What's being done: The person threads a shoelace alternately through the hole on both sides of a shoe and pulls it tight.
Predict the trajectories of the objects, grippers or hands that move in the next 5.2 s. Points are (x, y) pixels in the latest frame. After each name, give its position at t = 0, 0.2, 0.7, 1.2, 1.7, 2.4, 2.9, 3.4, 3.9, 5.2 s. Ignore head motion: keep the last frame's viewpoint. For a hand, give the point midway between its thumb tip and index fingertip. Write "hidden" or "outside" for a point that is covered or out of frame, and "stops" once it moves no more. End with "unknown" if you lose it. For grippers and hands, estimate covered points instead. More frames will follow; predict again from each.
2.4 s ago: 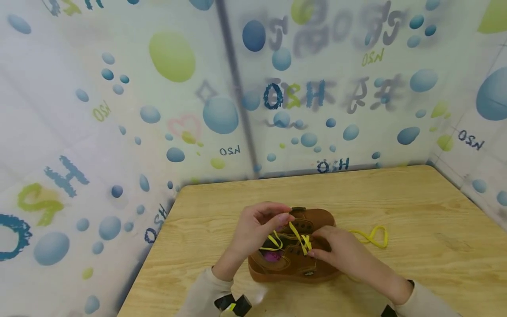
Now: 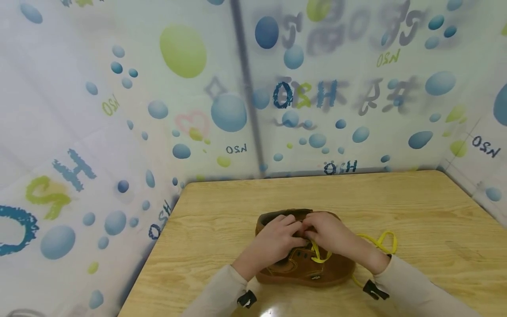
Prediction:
yellow shoelace: (317, 251) (316, 249) (306, 244) (305, 245) (305, 245) (305, 245) (308, 243) (308, 242) (311, 241) (311, 245)
left hand: (301, 243) (300, 243) (273, 227) (269, 222) (278, 246) (278, 254) (292, 224) (302, 234) (307, 238) (307, 243)
right hand: (297, 235) (303, 231) (308, 246) stops

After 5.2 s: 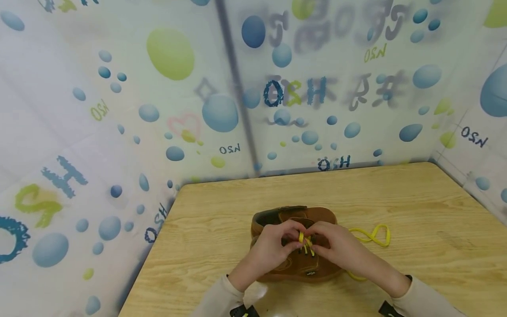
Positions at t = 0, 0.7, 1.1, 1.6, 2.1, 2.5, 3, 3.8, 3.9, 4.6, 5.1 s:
left hand: (301, 240) (302, 247) (292, 247) (297, 250) (291, 245) (277, 252) (243, 223) (244, 212) (241, 211) (259, 219) (282, 243)

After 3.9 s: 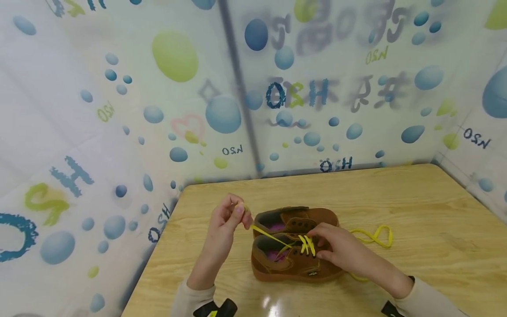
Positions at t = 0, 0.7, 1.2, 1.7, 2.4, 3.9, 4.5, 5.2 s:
yellow shoelace: (301, 243) (301, 244) (306, 244) (305, 244) (305, 248) (285, 249) (304, 249) (306, 249)
left hand: (244, 210) (261, 219) (285, 243) (282, 244) (282, 236) (277, 227) (286, 242) (286, 235)
right hand: (307, 246) (308, 246) (308, 247) (307, 245) (293, 235) (297, 252) (293, 239) (292, 235)

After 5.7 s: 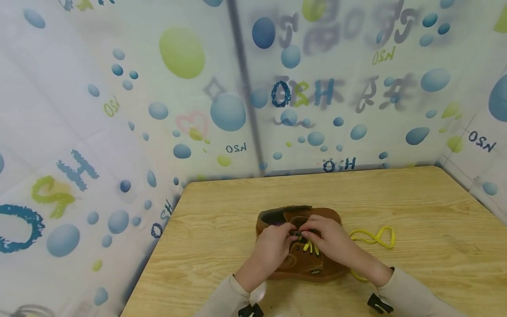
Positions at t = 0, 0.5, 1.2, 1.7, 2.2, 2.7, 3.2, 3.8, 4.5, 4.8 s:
yellow shoelace: (310, 247) (309, 248) (301, 239) (301, 240) (306, 244) (306, 245) (297, 240) (299, 241) (293, 238) (293, 235)
left hand: (293, 234) (295, 231) (271, 203) (261, 208) (283, 248) (280, 251) (279, 237) (287, 239) (285, 249) (285, 250)
right hand: (296, 234) (296, 236) (296, 238) (297, 236) (297, 236) (296, 237) (296, 237) (297, 237) (296, 248) (295, 249)

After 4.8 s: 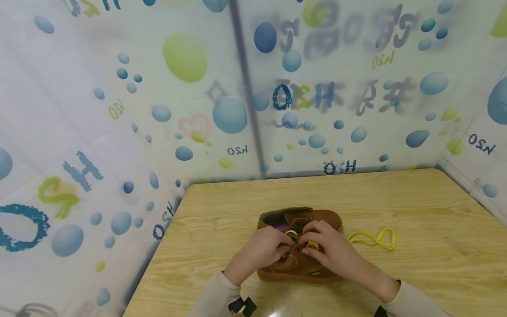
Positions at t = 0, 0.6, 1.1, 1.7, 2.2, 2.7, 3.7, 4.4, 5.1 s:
yellow shoelace: (294, 237) (293, 236) (293, 235) (293, 236) (301, 245) (292, 244) (292, 242) (306, 243) (310, 245)
yellow shoelace: (378, 241) (378, 241) (378, 241) (378, 241) (378, 241) (378, 241) (378, 241) (366, 249) (366, 233)
left hand: (286, 251) (285, 246) (289, 248) (287, 250) (299, 251) (276, 218) (284, 242) (279, 239) (304, 220)
right hand: (296, 250) (297, 249) (297, 249) (296, 249) (299, 250) (299, 250) (300, 249) (369, 262) (351, 208)

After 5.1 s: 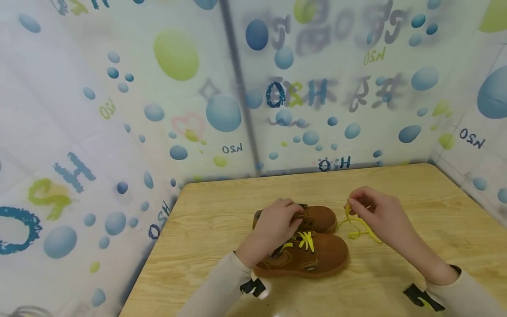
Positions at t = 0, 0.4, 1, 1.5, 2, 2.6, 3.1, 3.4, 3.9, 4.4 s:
yellow shoelace: (357, 228) (337, 248) (356, 236) (357, 234) (358, 234) (358, 234) (320, 224) (291, 187) (286, 199) (279, 182)
left hand: (298, 217) (303, 223) (303, 222) (306, 220) (304, 221) (308, 219) (295, 182) (270, 155) (274, 160) (243, 138)
right hand: (344, 204) (314, 222) (312, 229) (313, 228) (307, 225) stops

